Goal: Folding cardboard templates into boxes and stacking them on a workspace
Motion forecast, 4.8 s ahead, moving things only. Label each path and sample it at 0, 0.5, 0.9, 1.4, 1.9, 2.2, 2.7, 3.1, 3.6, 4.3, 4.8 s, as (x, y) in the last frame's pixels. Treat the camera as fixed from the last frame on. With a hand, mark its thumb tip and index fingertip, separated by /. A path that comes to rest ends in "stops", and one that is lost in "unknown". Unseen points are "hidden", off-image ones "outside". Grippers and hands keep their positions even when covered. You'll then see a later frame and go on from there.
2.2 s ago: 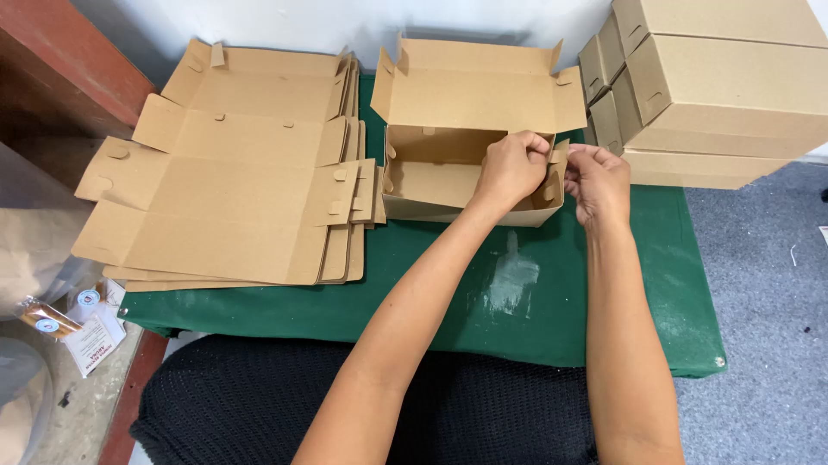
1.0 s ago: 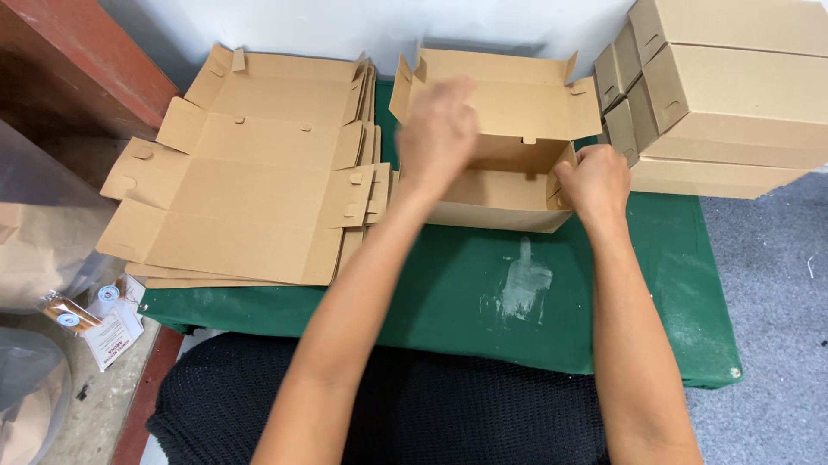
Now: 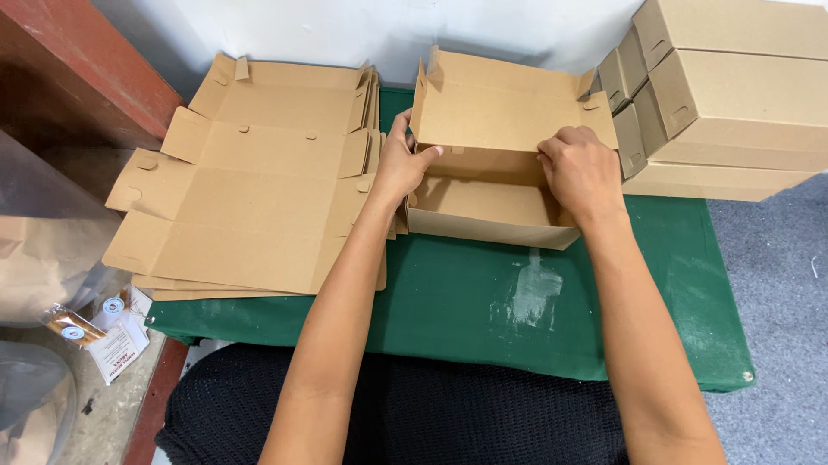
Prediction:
brown cardboard box with hinged lid: (499, 163) (496, 165) (492, 162) (512, 169) (517, 175) (521, 175) (524, 174) (523, 174) (523, 145) (526, 152) (516, 159)
left hand: (440, 148)/(422, 106) (437, 127)/(417, 112) (410, 126)/(412, 108) (399, 127)/(408, 117) (417, 148)/(422, 140) (423, 148)/(426, 139) (426, 146)/(433, 134) (423, 144)/(430, 135) (437, 147)/(437, 143) (433, 147)/(433, 140) (419, 141)/(411, 139)
right hand: (545, 155)/(547, 157) (540, 157)/(541, 156) (504, 130)/(511, 118) (426, 124)/(426, 123) (428, 150)/(433, 148) (431, 152)/(436, 150) (446, 154)/(435, 150) (441, 153)/(440, 150) (457, 148)/(451, 155) (447, 149)/(447, 154) (433, 143)/(425, 144)

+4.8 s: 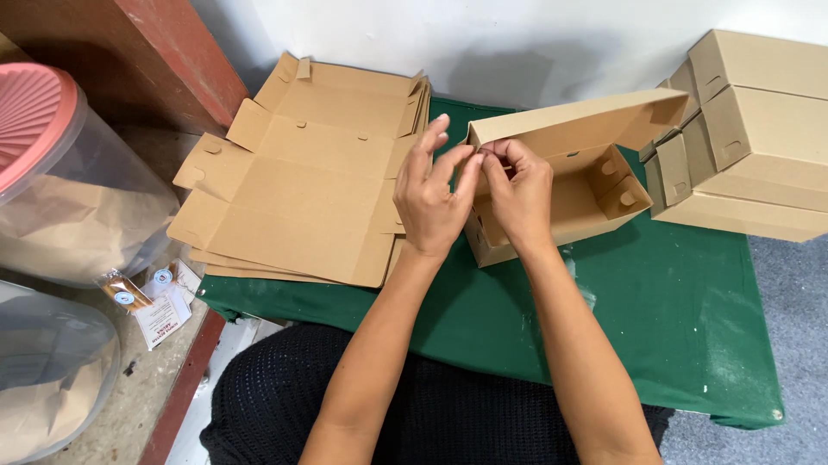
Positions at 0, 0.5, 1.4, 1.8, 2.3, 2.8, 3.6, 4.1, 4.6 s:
brown cardboard box with hinged lid: (567, 178) (560, 185) (557, 190) (547, 190) (546, 186) (547, 187) (551, 187) (549, 187) (554, 183)
left hand: (475, 153)/(468, 151) (466, 156)/(457, 106) (467, 130)/(500, 100) (499, 147)/(501, 113) (665, 196)/(664, 184) (638, 185)/(647, 184) (654, 193)/(662, 180) (660, 193)/(664, 176) (652, 184)/(660, 174)
right hand: (486, 156)/(478, 157) (483, 155)/(472, 154) (673, 193)/(681, 190) (659, 183)/(669, 178) (663, 193)/(673, 184) (659, 182)/(664, 186) (668, 178)/(665, 182) (672, 183)/(669, 183) (668, 179)/(662, 178)

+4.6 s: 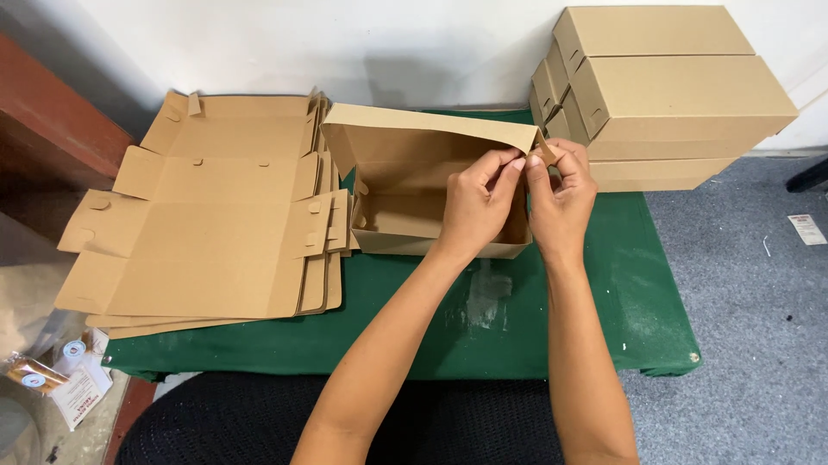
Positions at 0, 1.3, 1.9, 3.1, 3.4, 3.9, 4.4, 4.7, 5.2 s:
left hand: (517, 163)/(524, 153) (518, 176)/(520, 164) (513, 173)/(517, 158) (522, 176)/(519, 167) (516, 174)/(517, 173) (515, 174)/(507, 192) (522, 155)/(515, 180) (457, 212)/(467, 201) (356, 188)/(329, 149)
right hand: (533, 156)/(529, 155) (530, 172)/(529, 163) (532, 165)/(527, 162) (527, 172)/(531, 159) (530, 174)/(535, 164) (521, 195)/(529, 149) (528, 179)/(527, 147) (546, 162)/(537, 148) (537, 181)/(545, 149)

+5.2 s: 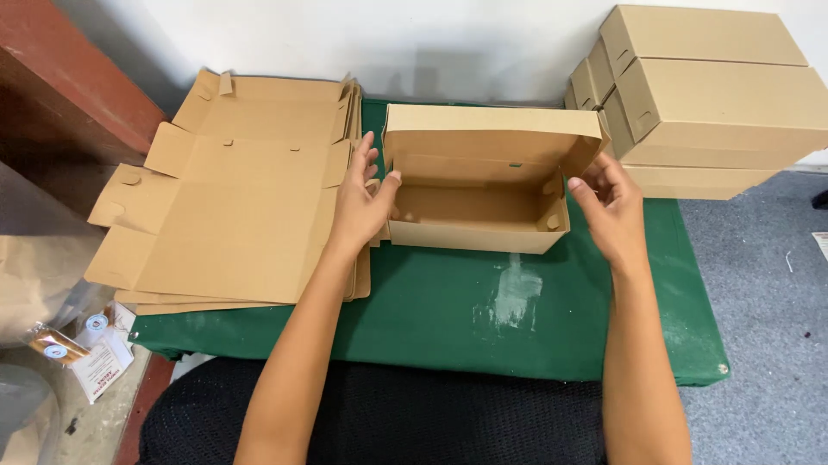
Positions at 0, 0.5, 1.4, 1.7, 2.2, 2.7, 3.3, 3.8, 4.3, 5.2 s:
brown cardboard box with hinged lid: (483, 178) (487, 182) (481, 209) (480, 210) (475, 210) (476, 210) (475, 210) (484, 199) (499, 131) (510, 96)
left hand: (395, 179)/(368, 138) (386, 159)/(389, 147) (376, 226)/(401, 174) (396, 194)/(409, 161) (429, 212)/(423, 185) (426, 211)/(420, 189) (415, 225)/(414, 188) (414, 213)/(399, 177) (455, 172)/(420, 121) (467, 141)/(441, 96)
right hand: (575, 183)/(587, 150) (581, 168)/(571, 167) (570, 216)/(568, 188) (581, 200)/(571, 182) (539, 208)/(537, 179) (524, 191)/(518, 173) (556, 177)/(562, 152) (577, 216)/(580, 223) (542, 165)/(572, 141) (530, 149)/(574, 117)

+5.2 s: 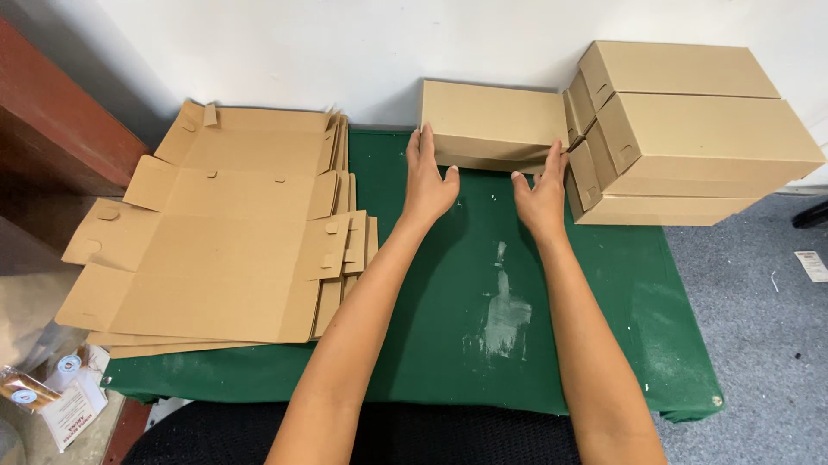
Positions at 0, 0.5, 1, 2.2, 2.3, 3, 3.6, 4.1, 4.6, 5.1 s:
flat brown cardboard box template: (215, 222) (215, 222) (215, 222) (210, 233) (210, 233) (211, 228) (210, 226) (208, 223) (238, 240) (282, 251)
left hand: (453, 169)/(426, 125) (458, 162)/(429, 123) (442, 187)/(431, 137) (336, 267)/(317, 229) (334, 264)/(315, 228) (249, 245)/(256, 225) (290, 250)/(284, 234) (258, 246)/(251, 220) (319, 283)/(325, 236) (368, 312)/(371, 255)
right hand: (516, 176)/(558, 144) (507, 180)/(545, 146) (476, 192)/(488, 164) (350, 259)/(342, 237) (349, 261)/(338, 238) (351, 265)/(343, 258) (351, 264)/(343, 258) (348, 265)/(341, 259) (356, 266)/(348, 262) (379, 227)/(377, 239)

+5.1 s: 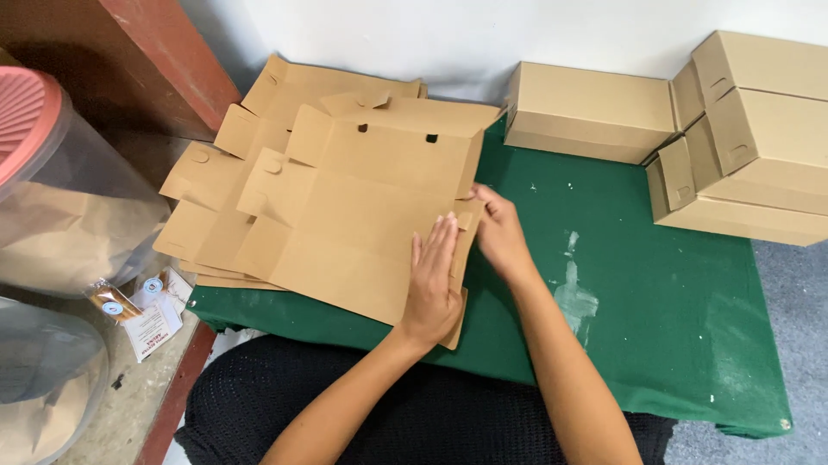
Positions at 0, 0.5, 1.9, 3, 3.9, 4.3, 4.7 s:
flat brown cardboard box template: (366, 207) (401, 229) (534, 201) stops
left hand: (439, 278)/(455, 221) (488, 315)/(504, 261) (484, 338)/(490, 277) (448, 237)/(437, 200) (524, 274)/(540, 250) stops
right hand: (462, 196)/(456, 208) (508, 164)/(510, 142) (543, 336)/(550, 288) (560, 235)/(582, 234) (588, 301)/(586, 290) (585, 258)/(587, 249) (590, 292)/(592, 274)

